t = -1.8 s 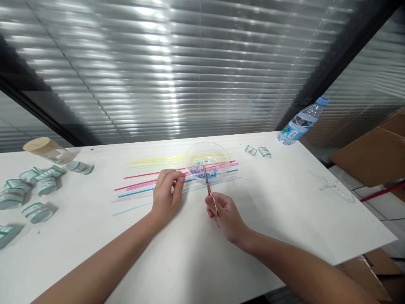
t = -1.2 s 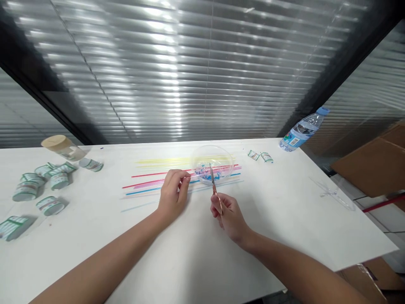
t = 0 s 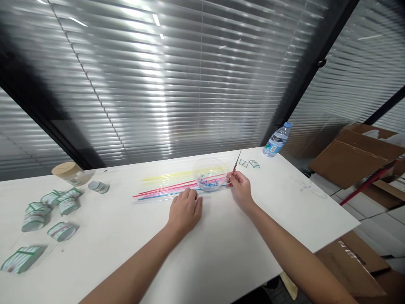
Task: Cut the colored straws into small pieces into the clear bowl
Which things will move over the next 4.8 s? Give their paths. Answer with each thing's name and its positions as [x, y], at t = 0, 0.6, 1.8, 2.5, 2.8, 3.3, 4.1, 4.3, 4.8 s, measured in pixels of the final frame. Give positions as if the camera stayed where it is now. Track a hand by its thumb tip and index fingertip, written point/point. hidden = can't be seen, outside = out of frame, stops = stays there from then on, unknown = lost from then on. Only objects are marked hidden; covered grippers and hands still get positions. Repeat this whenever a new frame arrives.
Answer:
rose-gold scissors: [235, 169] [237, 166] [238, 175] [238, 176] [242, 173] stops
bunch of colored straws: [180, 187] [181, 187] [180, 185] [180, 184] [180, 183] [182, 180] stops
left hand: [199, 197]/[196, 202] [201, 201]/[201, 204] [201, 200]/[201, 191] [203, 203]/[204, 204] [202, 203]/[203, 198] [200, 202]/[204, 190] [199, 202]/[202, 190] [195, 202]/[201, 193] [192, 193]/[197, 183]
right hand: [229, 174]/[228, 178] [236, 173]/[233, 176] [231, 177]/[236, 173] [226, 181]/[229, 179] [230, 176]/[233, 176] stops

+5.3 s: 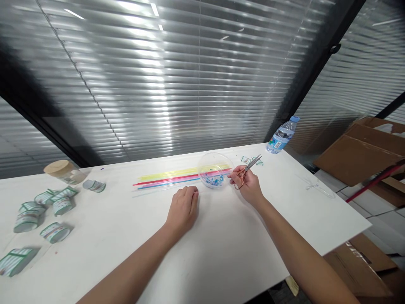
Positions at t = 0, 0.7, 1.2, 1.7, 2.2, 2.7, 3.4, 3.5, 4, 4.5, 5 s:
rose-gold scissors: [245, 171] [246, 171] [249, 170] [245, 182] [217, 207] [220, 202] [221, 200] stops
right hand: [231, 175]/[234, 172] [234, 173]/[236, 172] [236, 172]/[238, 172] [232, 189]/[232, 187] [208, 216]/[211, 220] [213, 209]/[217, 215] [210, 206]/[218, 211] [209, 207]/[218, 211] [207, 208]/[216, 210] [208, 205]/[215, 211] [208, 203]/[218, 212]

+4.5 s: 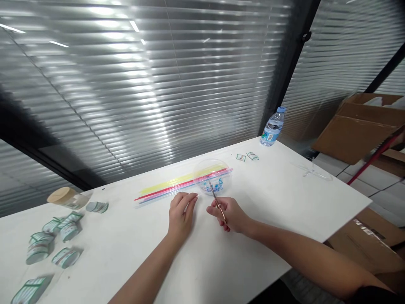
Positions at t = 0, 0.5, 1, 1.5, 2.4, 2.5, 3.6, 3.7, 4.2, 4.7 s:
right hand: [206, 208]/[216, 212] [207, 206]/[218, 213] [209, 202]/[220, 211] [213, 201]/[218, 214] [209, 206]/[221, 212] [209, 206]/[221, 212] [209, 205]/[224, 213] [211, 202]/[223, 212] [209, 206]/[221, 214] [209, 207]/[222, 214]

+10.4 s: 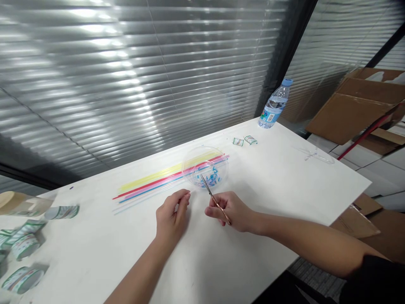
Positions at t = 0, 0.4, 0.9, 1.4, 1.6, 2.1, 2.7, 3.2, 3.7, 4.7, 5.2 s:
right hand: [203, 215]/[217, 215] [203, 212]/[218, 215] [204, 206]/[219, 212] [203, 217]/[217, 216] [203, 219]/[216, 217] [203, 222]/[219, 217] [203, 218]/[218, 216] [203, 215]/[219, 215] [205, 207]/[221, 213] [203, 219]/[218, 217] [204, 217]/[218, 218]

